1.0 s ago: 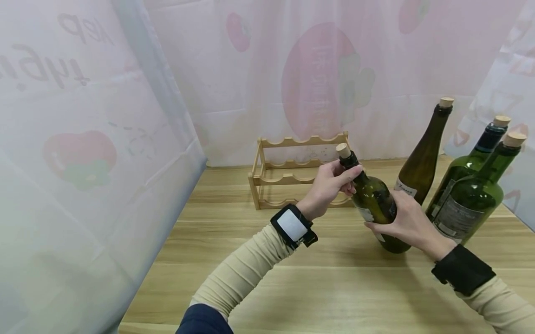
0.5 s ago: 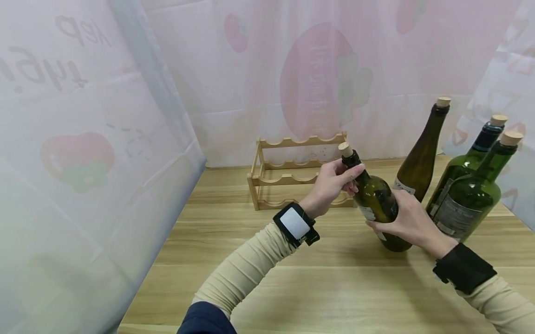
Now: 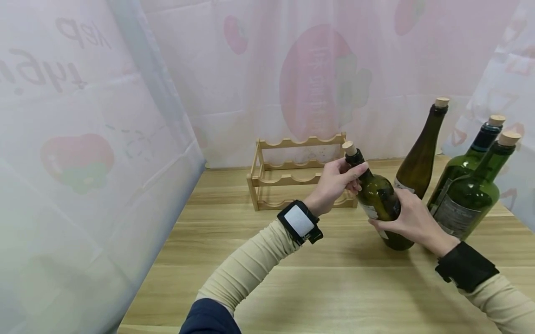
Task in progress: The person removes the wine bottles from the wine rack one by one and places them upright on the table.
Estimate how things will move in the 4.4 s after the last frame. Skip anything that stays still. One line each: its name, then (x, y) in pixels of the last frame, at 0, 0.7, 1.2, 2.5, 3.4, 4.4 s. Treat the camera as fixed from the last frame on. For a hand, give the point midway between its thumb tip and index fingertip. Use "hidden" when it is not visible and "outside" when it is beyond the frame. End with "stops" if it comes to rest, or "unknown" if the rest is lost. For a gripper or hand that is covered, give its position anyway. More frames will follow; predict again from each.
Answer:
dark green wine bottle with white label: (379, 199) (382, 197) (384, 197) (389, 196) (393, 195) (397, 195)
left hand: (358, 167) (363, 166) (365, 166) (372, 165) (378, 165) (388, 162)
right hand: (369, 208) (370, 205) (371, 205) (378, 207) (383, 206) (386, 204)

